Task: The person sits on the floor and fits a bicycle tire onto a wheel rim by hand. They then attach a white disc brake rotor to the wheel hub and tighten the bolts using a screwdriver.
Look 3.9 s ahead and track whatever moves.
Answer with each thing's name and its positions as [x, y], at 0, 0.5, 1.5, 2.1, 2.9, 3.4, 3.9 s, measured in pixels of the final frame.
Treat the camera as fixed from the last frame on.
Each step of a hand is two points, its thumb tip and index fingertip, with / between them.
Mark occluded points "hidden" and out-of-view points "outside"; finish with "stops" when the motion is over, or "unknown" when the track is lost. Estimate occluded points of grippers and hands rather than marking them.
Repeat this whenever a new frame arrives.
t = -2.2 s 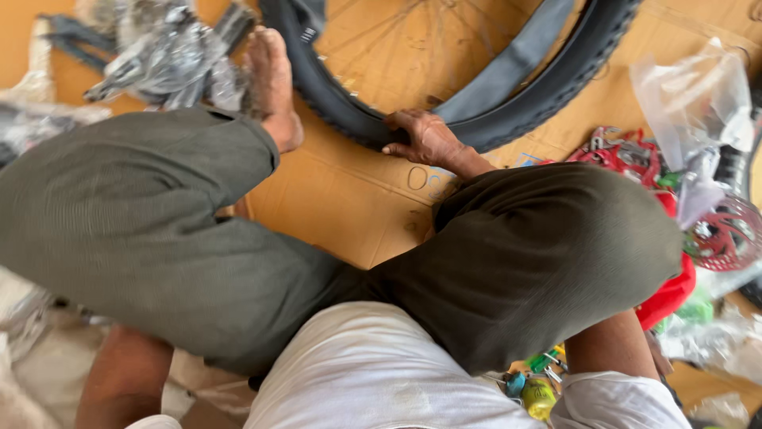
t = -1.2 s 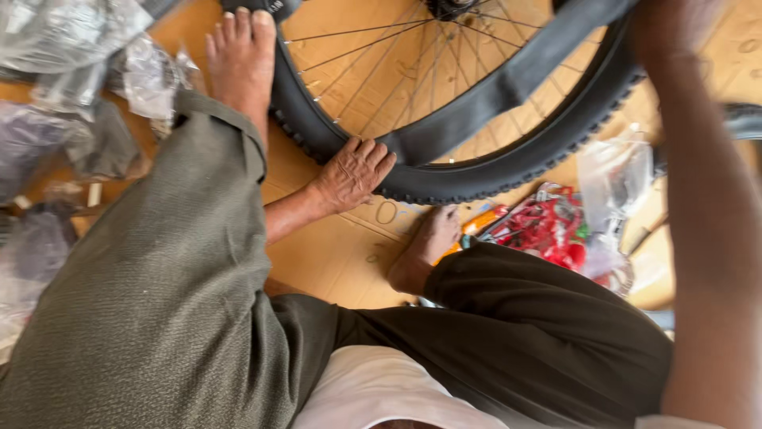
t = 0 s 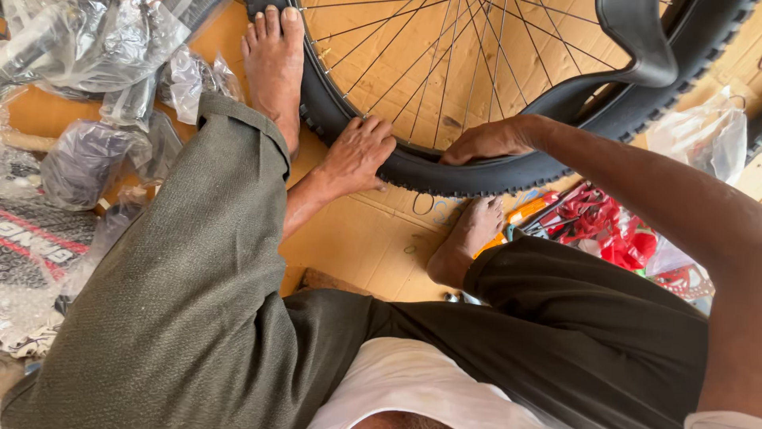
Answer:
spoked bicycle wheel with black tire: [474, 17] [507, 2] outside [501, 21] [506, 8] outside outside
dark gray rubber inner tube: [583, 86] [599, 112] [586, 65] [629, 90] [582, 98] [591, 86] hidden
left hand: [289, 32]/[283, 16] [369, 150]/[368, 97] [403, 193]/[424, 151] [410, 202]/[418, 149] [405, 195]/[414, 155] [401, 195]/[407, 137] [307, 26]/[303, 5]
right hand: [445, 158]/[438, 172] [591, 42]/[597, 27] [502, 128]/[481, 117] [484, 190]/[467, 189] [670, 17]/[670, 8] [680, 5]/outside unknown

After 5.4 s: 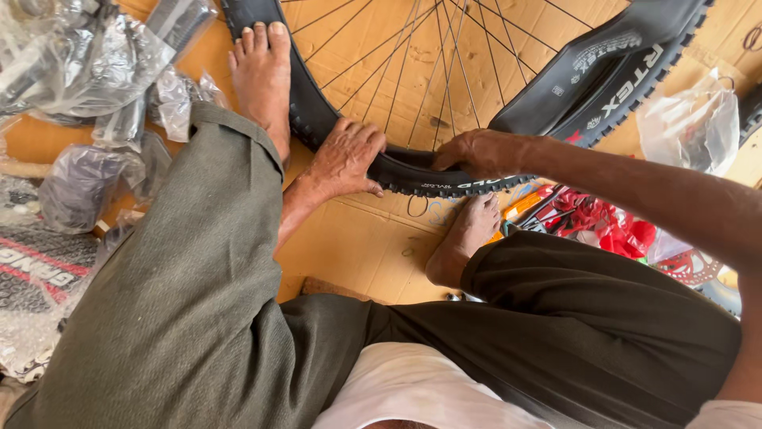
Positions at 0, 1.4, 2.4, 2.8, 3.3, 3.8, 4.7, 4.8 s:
spoked bicycle wheel with black tire: [458, 17] outside [455, 16] [448, 11] [464, 1] [454, 5] [458, 17] [458, 15]
dark gray rubber inner tube: [571, 77] [515, 84] [568, 58] [561, 65] [530, 102] [556, 66] [550, 70] [550, 65]
left hand: [379, 196]/[378, 147] [267, 39]/[259, 27] [386, 188]/[391, 144] [397, 196]/[395, 154] [361, 166]/[371, 121] [402, 194]/[411, 149] [389, 167]/[398, 148] [385, 177]/[397, 147]
right hand: [453, 174]/[441, 173] [536, 62]/[542, 20] [460, 166]/[438, 169] [423, 192]/[415, 168] [517, 95]/[533, 86] [477, 120]/[484, 87] [456, 132]/[439, 120] [457, 130]/[435, 119]

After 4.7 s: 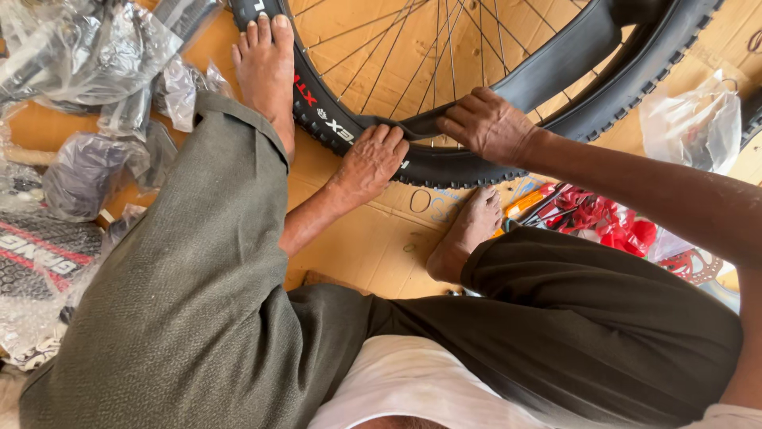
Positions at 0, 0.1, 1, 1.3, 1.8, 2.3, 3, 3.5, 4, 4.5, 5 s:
spoked bicycle wheel with black tire: [458, 17] [458, 15] [458, 16] [452, 4] [467, 6] [454, 3] [442, 7] outside [433, 4] [456, 10] [488, 12]
dark gray rubber inner tube: [548, 69] [548, 64] [570, 73] [570, 70] [442, 139] hidden hidden hidden hidden hidden hidden
left hand: [388, 165]/[398, 146] [384, 175]/[396, 145] [394, 198]/[395, 149] [394, 182]/[395, 144] [380, 186]/[393, 124] [387, 195]/[396, 143] [414, 142]/[400, 140] [412, 140]/[407, 138] [417, 148]/[410, 139] [295, 112]/[282, 74] [508, 162]/[505, 135]
right hand: [455, 131]/[439, 118] [456, 128]/[434, 117] [430, 166]/[430, 162] [424, 178]/[423, 156] [462, 144]/[459, 129] [459, 151]/[454, 149] [465, 157]/[458, 137] [467, 155]/[455, 138] [523, 144]/[544, 125] [550, 132]/[567, 118] [572, 144]/[587, 139]

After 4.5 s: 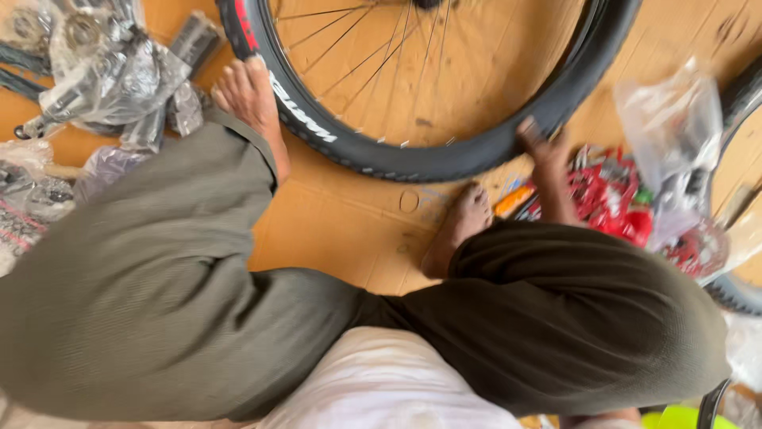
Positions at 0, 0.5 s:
spoked bicycle wheel with black tire: [426, 12] [448, 7]
left hand: [267, 103]/[251, 67] [482, 148]/[478, 122]
right hand: [528, 120]/[547, 106] [550, 129]/[569, 125]

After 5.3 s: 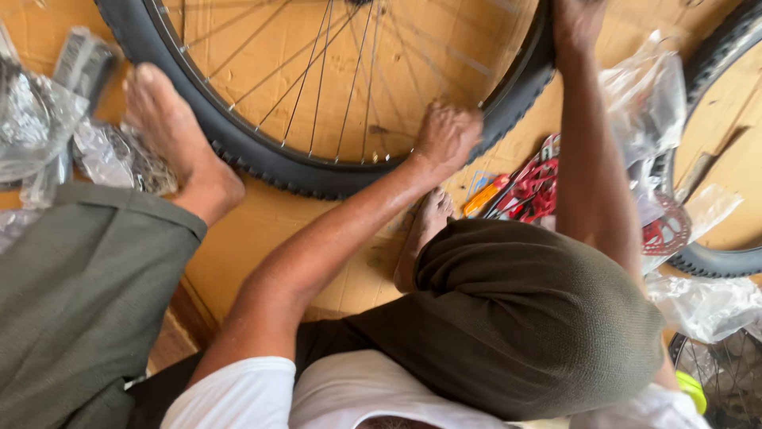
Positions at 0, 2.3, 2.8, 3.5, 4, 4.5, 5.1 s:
spoked bicycle wheel with black tire: [351, 12] [342, 26] [355, 46] [344, 38] [360, 38] [374, 38] [391, 7]
left hand: [485, 137]/[473, 119] [502, 109]/[482, 92] [480, 114]/[474, 113] [500, 107]/[496, 82] [480, 122]/[480, 119] [501, 126]/[490, 109] [509, 170]/[491, 121]
right hand: outside [527, 53]/[542, 65] unknown

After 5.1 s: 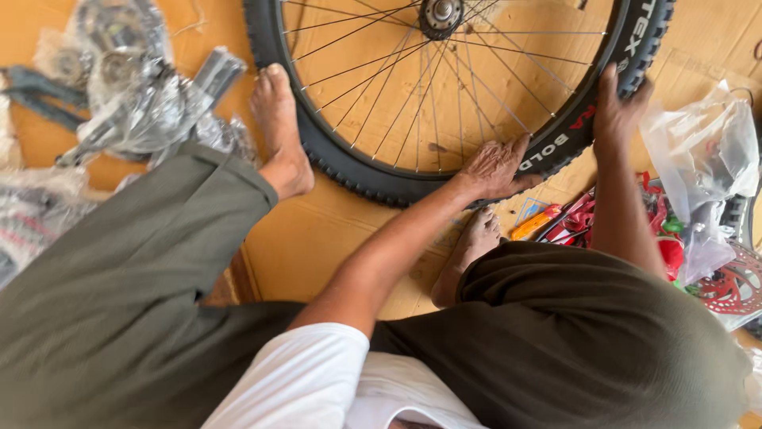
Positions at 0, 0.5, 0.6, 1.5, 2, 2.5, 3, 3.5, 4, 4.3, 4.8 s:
spoked bicycle wheel with black tire: [441, 17] outside outside outside outside outside [425, 23] stops
white disc brake rotor: hidden hidden hidden hidden hidden [598, 155] [438, 144] [420, 33] [454, 5] [468, 38] [468, 38]
left hand: [539, 181]/[524, 137] [380, 122]/[363, 87] [385, 121]/[366, 85] [419, 154]/[418, 122] [425, 167]/[422, 134] [421, 147]/[419, 128] [415, 118]/[433, 141] [404, 48]/[411, 47] [404, 52]/[403, 53] [454, 165]/[453, 157] [495, 232]/[495, 229]
right hand: [611, 73]/[630, 75] [526, 199]/[533, 196] [544, 198]/[555, 194] unknown

